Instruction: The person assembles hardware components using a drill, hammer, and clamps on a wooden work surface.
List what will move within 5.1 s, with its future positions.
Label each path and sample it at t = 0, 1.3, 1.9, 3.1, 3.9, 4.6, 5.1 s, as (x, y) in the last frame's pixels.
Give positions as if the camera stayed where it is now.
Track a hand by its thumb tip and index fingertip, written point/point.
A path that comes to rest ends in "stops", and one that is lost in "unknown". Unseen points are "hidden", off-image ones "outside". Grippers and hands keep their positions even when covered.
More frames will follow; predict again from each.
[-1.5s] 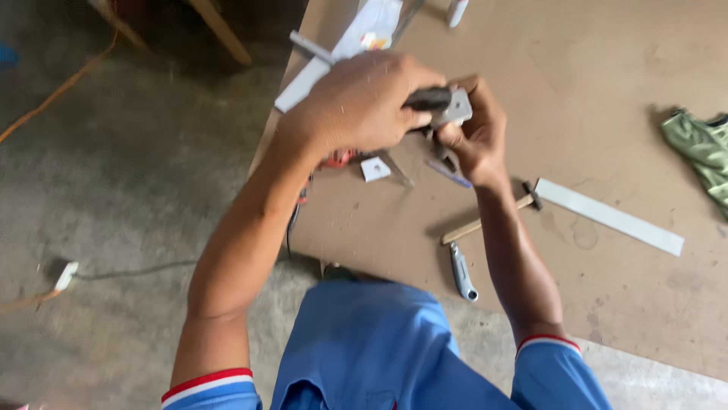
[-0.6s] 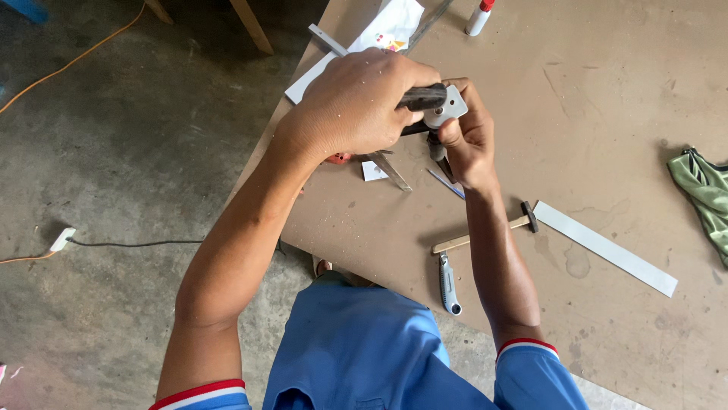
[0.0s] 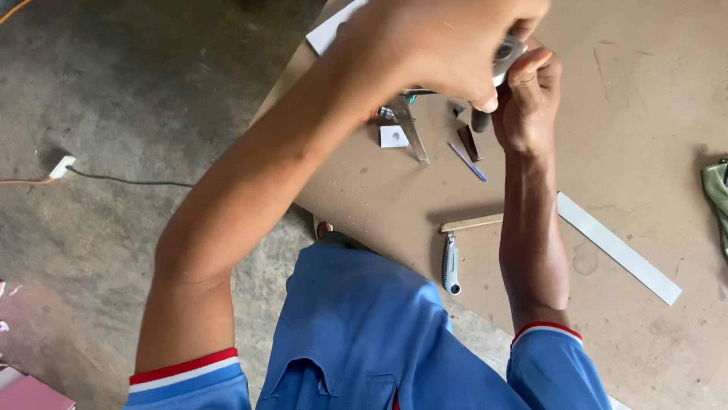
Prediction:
steel F-clamp with black handle: (487, 100) (497, 98) (633, 105) (503, 249) (496, 251) stops
small rounded whitish fitting with holes: (508, 57) hidden (379, 115) (398, 151) (399, 141) stops
left hand: (496, 90)/(496, 51) (563, 17)/(534, 22) (375, 100)/(379, 109) (398, 167)/(395, 147) (405, 159)/(396, 139) (404, 153)/(394, 132) (403, 154)/(397, 137)
right hand: (535, 54)/(485, 75) (422, 132)/(485, 103) (545, 138)/(540, 145) (488, 271)/(495, 279) (481, 269)/(495, 278) stops

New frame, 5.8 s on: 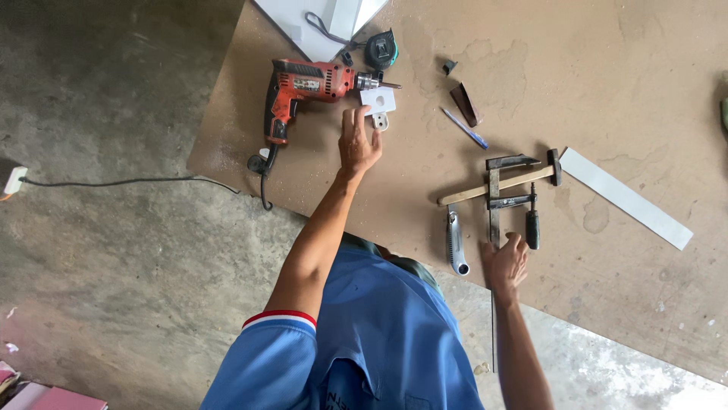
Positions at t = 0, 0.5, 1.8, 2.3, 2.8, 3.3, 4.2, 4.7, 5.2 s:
small rounded whitish fitting with holes: (381, 121) (381, 121) (362, 167) (379, 187) (384, 189) (354, 182) (373, 204) stops
white square block with hole: (379, 100) (378, 107) (365, 166) (364, 170) (344, 155) stops
silver utility knife: (456, 241) (456, 241) (456, 241) (456, 241) (456, 241) (456, 241) (399, 248) (389, 234) (357, 201)
left hand: (377, 131)/(370, 107) (366, 124)/(371, 107) (361, 164)/(362, 170) (356, 167)/(357, 170) (357, 149)/(360, 142) (362, 169)/(367, 162) (363, 178)/(369, 169) (401, 245)/(394, 243) (374, 214)/(354, 195)
right hand: (487, 243)/(507, 239) (378, 154)/(384, 128) (360, 177)/(368, 161) (382, 188)/(398, 177) (397, 186)/(399, 184) (391, 211)/(427, 195) (403, 254)/(392, 250) (379, 258)/(394, 237) (484, 245)/(507, 242)

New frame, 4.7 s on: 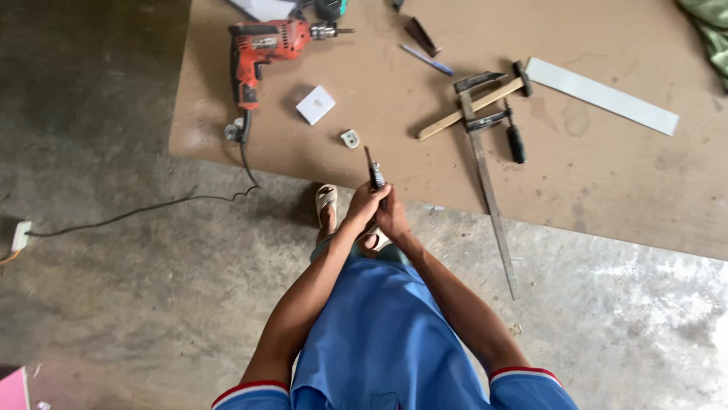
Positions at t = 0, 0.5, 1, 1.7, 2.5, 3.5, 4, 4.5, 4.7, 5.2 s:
steel F-clamp with black handle: (479, 148) (478, 140) (546, 135) (583, 154) stops
small rounded whitish fitting with holes: (350, 139) (350, 139) (350, 139) (350, 139) (350, 139) (344, 157) (349, 165) stops
silver utility knife: (377, 178) (337, 147) (339, 119) (365, 167) (387, 205) (344, 208) (355, 187) stops
wooden-handled hammer: (478, 105) (478, 105) (478, 105) (478, 105) (478, 105) (478, 105) (478, 105) (500, 83) (499, 83) (514, 101)
left hand: (390, 184)/(385, 188) (356, 157)/(334, 144) (350, 123)/(328, 111) (359, 149)/(366, 154) (389, 203)/(387, 200) (348, 213)/(357, 217) (360, 190)/(360, 191) stops
right hand: (373, 204)/(384, 183) (474, 173)/(495, 164) (550, 170)/(557, 166) (569, 171)/(588, 159) (388, 188)/(372, 191) (351, 162)/(350, 160) (430, 130)/(435, 102) (460, 111)/(476, 75) (454, 100)/(475, 71) (486, 116)/(505, 97)

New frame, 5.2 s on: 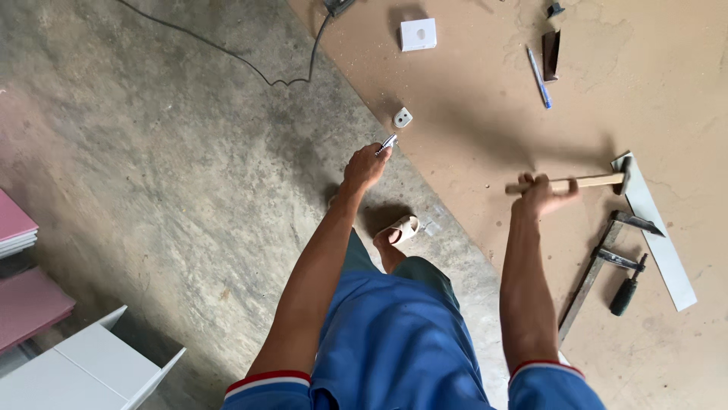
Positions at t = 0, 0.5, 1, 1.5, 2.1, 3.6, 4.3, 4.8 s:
small rounded whitish fitting with holes: (402, 117) (402, 117) (402, 117) (402, 117) (405, 129) (419, 81) (419, 83) (414, 83)
silver utility knife: (386, 145) (386, 140) (387, 141) (388, 139) (390, 144) (397, 104) stops
wooden-handled hammer: (576, 183) (453, 198) (411, 174) (433, 175) (457, 169) stops
left hand: (391, 148)/(385, 158) (390, 146)/(384, 153) (387, 150)/(384, 156) (387, 145)/(381, 152) (391, 150)/(386, 162) (394, 109)/(385, 113) (394, 111)/(386, 112) (395, 113)/(389, 117)
right hand: (540, 179)/(569, 176) (438, 218)/(433, 212) (402, 196)/(409, 194) (422, 200)/(432, 195) (413, 129)/(422, 139) (410, 104)/(442, 88) (407, 108)/(435, 91) (435, 183)/(472, 187)

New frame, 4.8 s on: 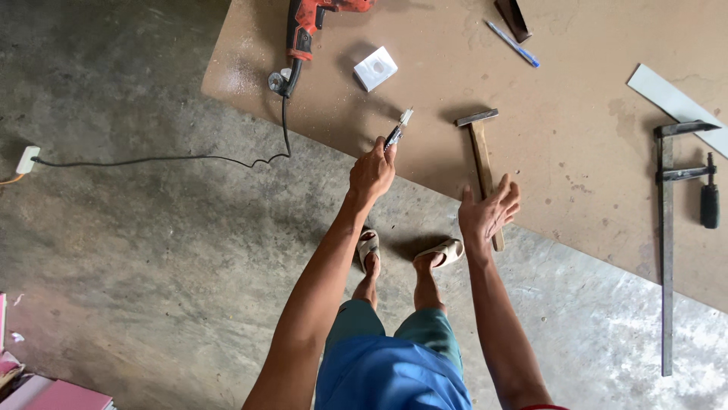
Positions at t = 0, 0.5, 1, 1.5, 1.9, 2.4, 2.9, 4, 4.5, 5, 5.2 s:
wooden-handled hammer: (485, 171) (485, 171) (485, 171) (485, 171) (485, 171) (474, 160) (435, 152) (433, 154) (433, 164) (427, 163) (436, 168)
right hand: (465, 190)/(506, 176) (405, 128)/(415, 117) (402, 124)/(414, 113) (402, 126)/(414, 115) (447, 152)/(476, 129) (472, 185)/(464, 185) (442, 184)/(441, 174) (435, 184)/(436, 181) (435, 193)/(434, 190) (429, 187)/(432, 189) (432, 193)/(435, 191)

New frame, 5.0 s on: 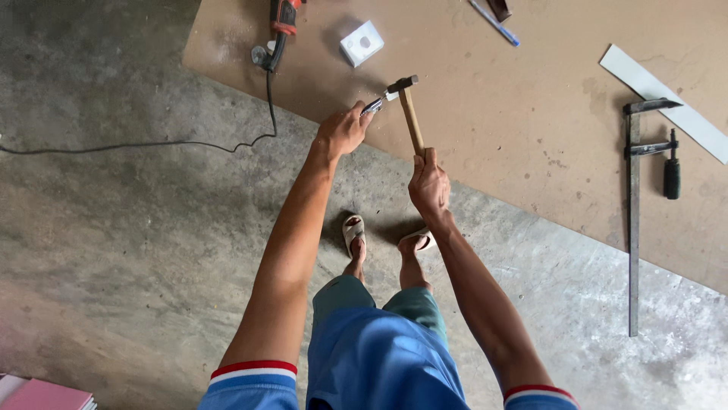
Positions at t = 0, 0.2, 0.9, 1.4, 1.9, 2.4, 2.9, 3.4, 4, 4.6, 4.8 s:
small rounded whitish fitting with holes: (391, 95) (392, 91) (391, 92) (390, 92) (425, 104) (425, 118) (461, 123) (486, 152) (452, 180) (409, 168) (415, 160)
silver utility knife: (372, 106) (373, 104) (371, 104) (369, 105) (403, 143) (400, 167) (351, 119) (380, 99) (375, 103) stops
wooden-handled hammer: (414, 128) (423, 131) (422, 128) (455, 124) (492, 138) stops
left hand: (370, 116)/(365, 120) (369, 111)/(364, 114) (367, 111)/(361, 115) (365, 112)/(361, 115) (399, 139)/(401, 157) (394, 148)/(401, 170) (351, 121)/(351, 140) (383, 112)/(374, 96) (442, 167)/(441, 183) (398, 150)/(396, 165) (403, 142)/(404, 157)
right hand: (415, 157)/(418, 160) (419, 163)/(421, 161) (421, 159)/(422, 160) (450, 153)/(456, 144) (428, 108)/(417, 116) (431, 125)/(435, 133) (463, 130)/(456, 142) (493, 162)/(477, 175) (459, 185)/(461, 173) (414, 171)/(413, 165) (420, 166)/(423, 154)

